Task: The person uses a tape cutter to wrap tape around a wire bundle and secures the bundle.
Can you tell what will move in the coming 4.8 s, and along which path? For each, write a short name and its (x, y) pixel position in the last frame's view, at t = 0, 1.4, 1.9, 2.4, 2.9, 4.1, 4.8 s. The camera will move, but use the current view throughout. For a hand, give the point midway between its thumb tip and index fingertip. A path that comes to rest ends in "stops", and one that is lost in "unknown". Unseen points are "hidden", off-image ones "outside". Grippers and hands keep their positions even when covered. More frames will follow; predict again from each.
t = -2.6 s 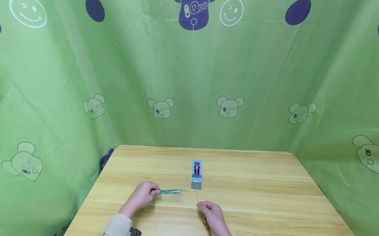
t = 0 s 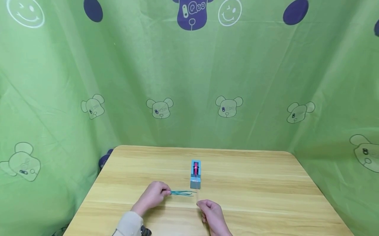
green wire bundle: (179, 193) (179, 193) (181, 194) (184, 194) (186, 194) (191, 196) (195, 197)
left hand: (181, 192) (180, 193) (182, 193) (185, 193) (187, 194) (192, 196) (195, 196)

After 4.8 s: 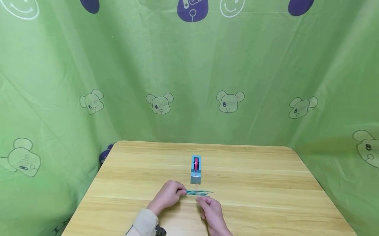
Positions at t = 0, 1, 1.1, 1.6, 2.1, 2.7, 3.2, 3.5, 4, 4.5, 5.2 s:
green wire bundle: (195, 193) (198, 193) (198, 193) (200, 194) (202, 196) stops
left hand: (196, 192) (198, 192) (198, 192) (200, 192) (202, 194) stops

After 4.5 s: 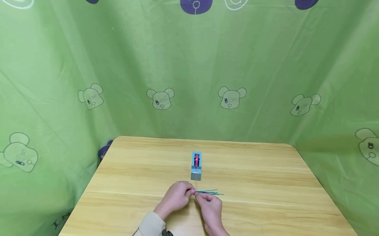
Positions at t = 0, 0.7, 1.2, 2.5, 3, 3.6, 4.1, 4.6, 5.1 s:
right hand: (204, 192) (204, 192) (205, 193) (204, 195) (208, 187) (209, 183) (209, 185) (207, 189) (207, 192)

